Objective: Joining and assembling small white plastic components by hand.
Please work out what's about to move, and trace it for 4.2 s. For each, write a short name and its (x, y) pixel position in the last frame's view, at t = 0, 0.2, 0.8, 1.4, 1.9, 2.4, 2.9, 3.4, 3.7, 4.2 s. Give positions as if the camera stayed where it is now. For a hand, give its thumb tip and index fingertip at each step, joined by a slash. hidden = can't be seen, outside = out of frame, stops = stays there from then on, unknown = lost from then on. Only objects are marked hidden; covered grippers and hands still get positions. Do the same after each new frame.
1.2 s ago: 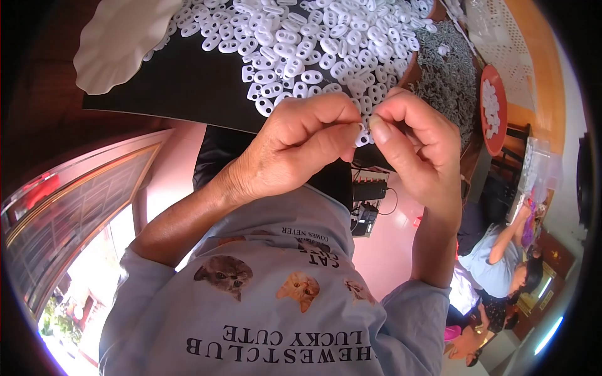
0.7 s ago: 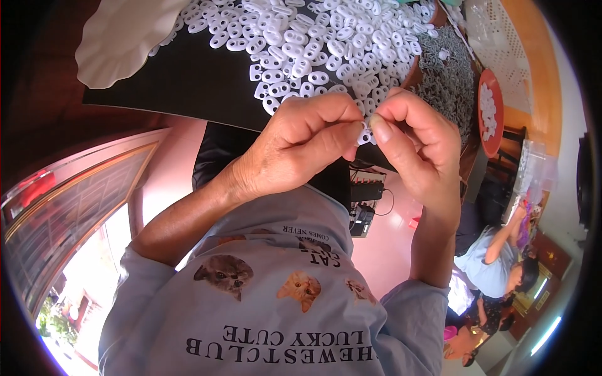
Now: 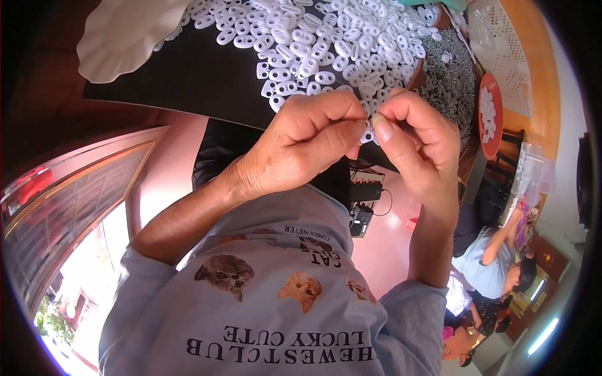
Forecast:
small metal spring: hidden hidden (368, 131) (383, 131) (372, 123) (376, 126) hidden hidden hidden hidden
left hand: (355, 125)/(357, 140) (355, 126)/(358, 141) (347, 108)/(355, 126) (351, 119)/(359, 132) (359, 127)/(361, 140) (362, 126)/(363, 139) (364, 123)/(362, 139) (364, 120)/(362, 137) (361, 119)/(361, 136) (361, 116)/(355, 139)

